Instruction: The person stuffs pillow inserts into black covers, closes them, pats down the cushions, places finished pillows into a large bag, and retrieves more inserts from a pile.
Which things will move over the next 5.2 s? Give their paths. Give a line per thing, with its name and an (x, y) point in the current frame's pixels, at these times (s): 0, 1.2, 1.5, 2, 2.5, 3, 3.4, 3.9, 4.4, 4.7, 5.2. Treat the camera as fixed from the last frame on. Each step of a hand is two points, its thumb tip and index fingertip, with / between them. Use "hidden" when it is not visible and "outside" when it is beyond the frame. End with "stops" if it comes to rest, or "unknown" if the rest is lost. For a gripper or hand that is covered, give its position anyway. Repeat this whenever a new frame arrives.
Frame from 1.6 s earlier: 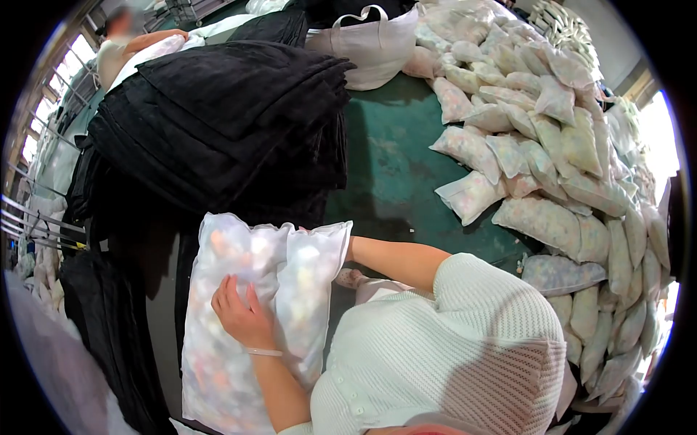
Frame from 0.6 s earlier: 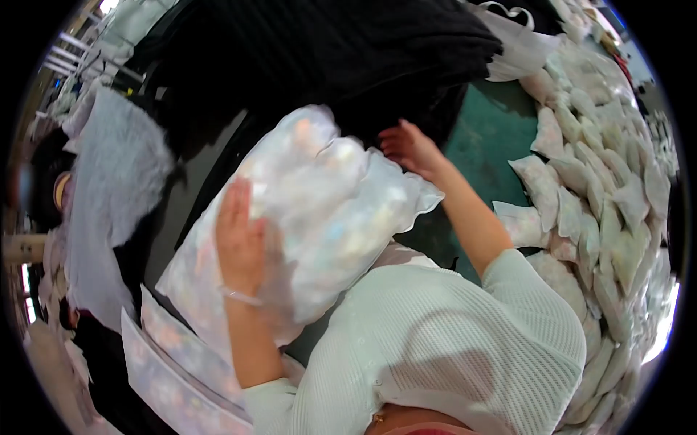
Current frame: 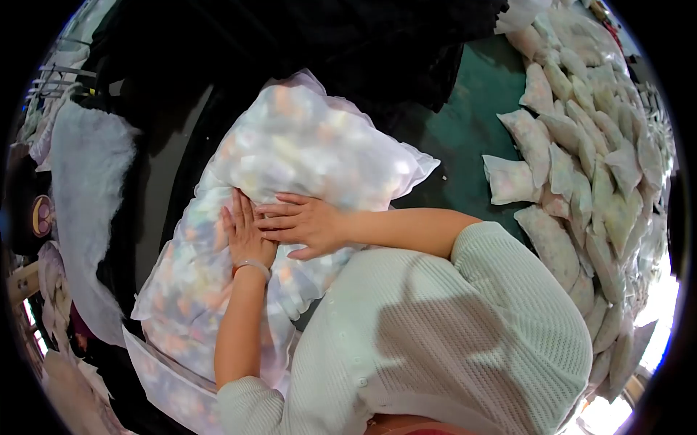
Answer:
white pillow insert with multicolored foam filling: (272, 217) (283, 219) (296, 217) (294, 216) (303, 215) (316, 216) (313, 211) (304, 215) (273, 231) (258, 276) (263, 265)
left hand: (269, 224)/(251, 198) (353, 201)/(345, 177) (374, 196)/(379, 168) (384, 203)/(384, 185) (360, 243)/(352, 206) (299, 259)/(274, 212) (320, 249)/(285, 208) (226, 204)/(190, 174) (309, 186)/(277, 158) (213, 264)/(173, 256) (207, 330)/(200, 328)
right hand: (293, 257)/(263, 234) (429, 141)/(425, 164) (437, 137)/(430, 152) (389, 171)/(374, 171) (389, 214)/(368, 219) (398, 200)/(378, 205) (388, 203)/(371, 204) (371, 206)/(354, 209) (385, 232)/(378, 225) (382, 187)/(363, 180) (316, 127)/(319, 81)

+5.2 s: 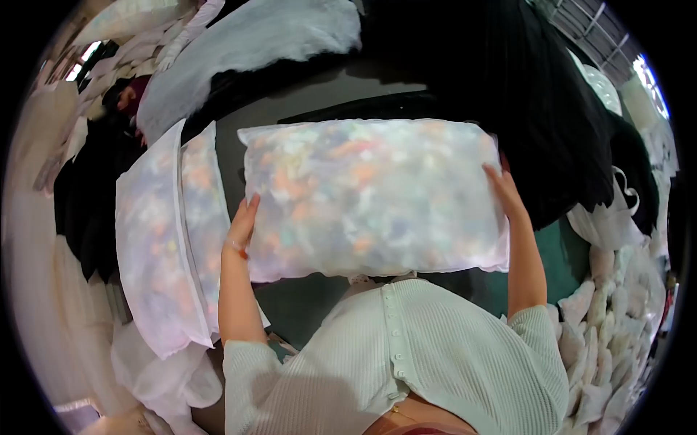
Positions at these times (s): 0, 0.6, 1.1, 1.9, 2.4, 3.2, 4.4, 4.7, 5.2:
white pillow insert with multicolored foam filling: (372, 198) (429, 174) (440, 211) (393, 201) (352, 168) (339, 177) (372, 190) (359, 186) (339, 178)
black zippered pillow cover: (370, 109) (370, 109) (370, 109) (370, 109) (294, 220) (356, 104) (396, 99) (392, 107) (350, 111)
left hand: (262, 192)/(247, 188) (443, 231)/(430, 192) (392, 238)/(389, 189) (334, 152)/(334, 145) (338, 145)/(340, 140) (339, 87)/(343, 84) (425, 114)/(414, 111) (355, 104)/(358, 99) (283, 131)/(279, 123)
right hand: (485, 165)/(501, 148) (459, 190)/(454, 173) (399, 196)/(428, 175) (382, 192)/(392, 191) (368, 164)/(381, 162) (363, 157)/(374, 145) (403, 116)/(417, 102) (414, 96)/(424, 98) (381, 138)/(386, 130)

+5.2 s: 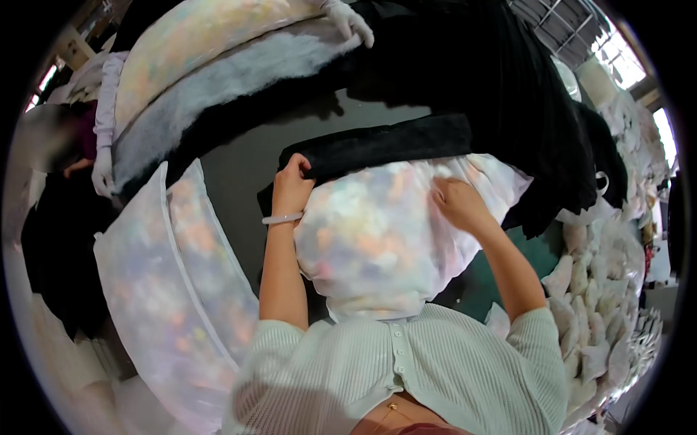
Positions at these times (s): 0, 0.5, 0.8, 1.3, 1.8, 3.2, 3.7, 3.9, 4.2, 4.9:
white pillow insert with multicolored foam filling: (387, 228) (400, 230) (408, 230) (410, 222) (439, 212) (496, 171) (439, 187) (396, 194) (438, 200) (474, 196)
black zippered pillow cover: (376, 147) (353, 163) (358, 165) (373, 156) (427, 159) (491, 220) (488, 204) (486, 199) (505, 191) (482, 218)
left hand: (311, 177)/(306, 168) (308, 171)/(306, 163) (347, 184)/(344, 175) (330, 188)/(322, 183) (332, 198)/(326, 193) (494, 149)/(507, 129) (461, 203)/(468, 196) (437, 213)/(434, 210) (474, 212)/(471, 216) (489, 217)/(489, 207)
right hand: (430, 187)/(430, 175) (352, 206)/(362, 189) (345, 177)/(356, 165) (370, 253)/(363, 205) (367, 229)/(367, 194) (445, 176)/(442, 168) (474, 220)/(476, 218) (473, 218)/(472, 212) (488, 205)/(492, 198) (491, 220)/(492, 210)

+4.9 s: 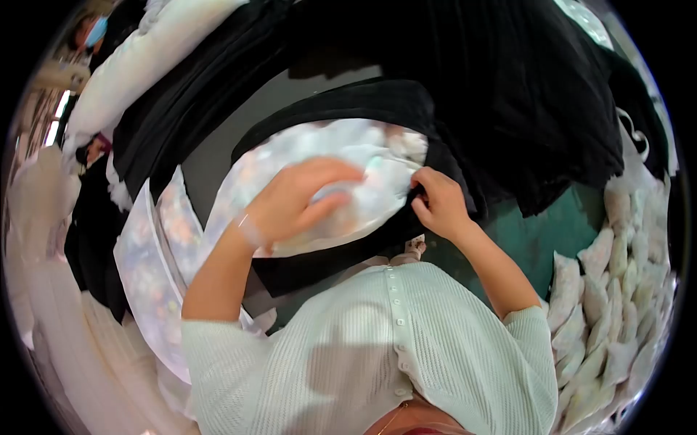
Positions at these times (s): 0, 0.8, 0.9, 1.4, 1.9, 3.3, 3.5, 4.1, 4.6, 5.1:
white pillow insert with multicolored foam filling: (321, 185) (298, 162) (300, 165) (307, 184) (259, 196) (322, 140) (329, 154) (308, 163) (357, 156) (357, 156)
black zippered pillow cover: (365, 207) (341, 223) (341, 224) (307, 239) (283, 253) (216, 221) (213, 218) (258, 220) (260, 228) (261, 215)
left hand: (348, 210)/(362, 194) (344, 211)/(335, 192) (346, 216)/(339, 197) (310, 260)/(297, 260) (284, 257)/(278, 254) (233, 234)/(230, 240) (231, 235)/(227, 243) (243, 215)/(232, 225) (270, 221)/(256, 230) (268, 183)/(269, 192)
right hand: (419, 200)/(417, 188) (340, 178)/(338, 159) (342, 185)/(340, 167) (358, 205)/(359, 202) (221, 260)/(194, 260) (281, 217)/(273, 224) (279, 225)/(273, 229) (266, 213)/(256, 214) (228, 194)/(237, 190) (227, 179)/(233, 177)

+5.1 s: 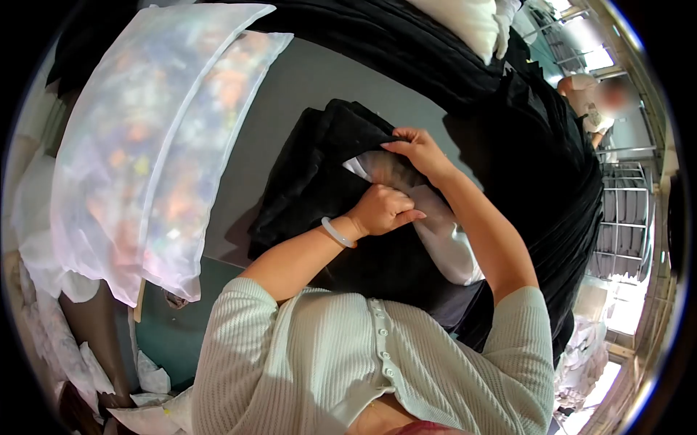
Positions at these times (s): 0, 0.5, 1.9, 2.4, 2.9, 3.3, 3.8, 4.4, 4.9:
white pillow insert with multicolored foam filling: (430, 217) (430, 217) (430, 217) (430, 217) (471, 260) (477, 264) (483, 270) (491, 291) (491, 291)
black zippered pillow cover: (370, 212) (389, 223) (414, 249) (429, 257) (432, 262) (437, 262) (431, 267) (434, 277) (434, 279)
left hand: (421, 212)/(401, 208) (403, 209)/(394, 204) (329, 161)/(321, 161) (407, 204)/(403, 201) (412, 207)/(408, 206) (429, 221)/(426, 217) (426, 205)/(421, 197) (444, 212)/(445, 199) (462, 221)/(476, 217)
right hand: (382, 147)/(383, 151) (385, 230)/(411, 189) (399, 220)/(405, 212) (402, 225)/(414, 218) (413, 252)/(429, 239) (427, 248)/(433, 244) (442, 246)/(452, 240) (428, 256)/(443, 248) (432, 265)/(434, 266)

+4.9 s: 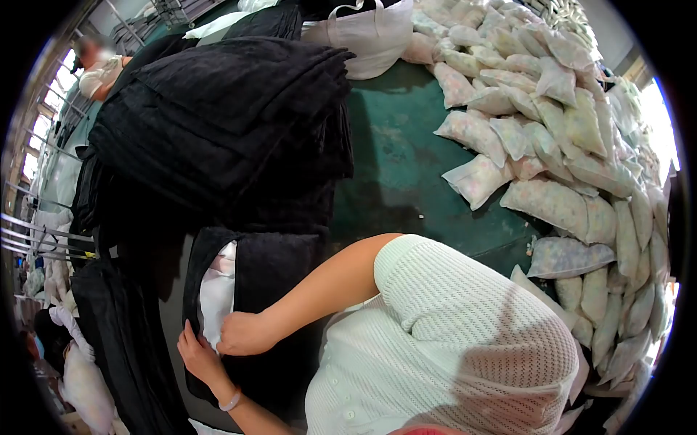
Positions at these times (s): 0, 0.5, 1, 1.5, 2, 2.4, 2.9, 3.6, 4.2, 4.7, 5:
black zippered pillow cover: (256, 315) (258, 314) (257, 310) (260, 311) (261, 306) (262, 305) (262, 306) (245, 300) (238, 313) (239, 303) (239, 304)
left hand: (198, 336)/(187, 324) (204, 329)/(205, 327) (219, 326)/(215, 332) (228, 373)/(231, 386) (222, 372)/(218, 379) (223, 372)/(223, 379) (224, 374)/(222, 381) (213, 314)/(216, 316) (218, 294)/(219, 299) (218, 278)/(220, 285) (217, 291)/(224, 295)
right hand: (239, 349)/(240, 343) (224, 330)/(221, 327) (230, 324)/(229, 320) (227, 326)/(230, 318) (229, 325)/(230, 319) (230, 324)/(231, 318) (230, 324)/(233, 317) (229, 313)/(227, 309) (239, 294)/(231, 288) (239, 274)/(234, 264) (238, 284)/(237, 276)

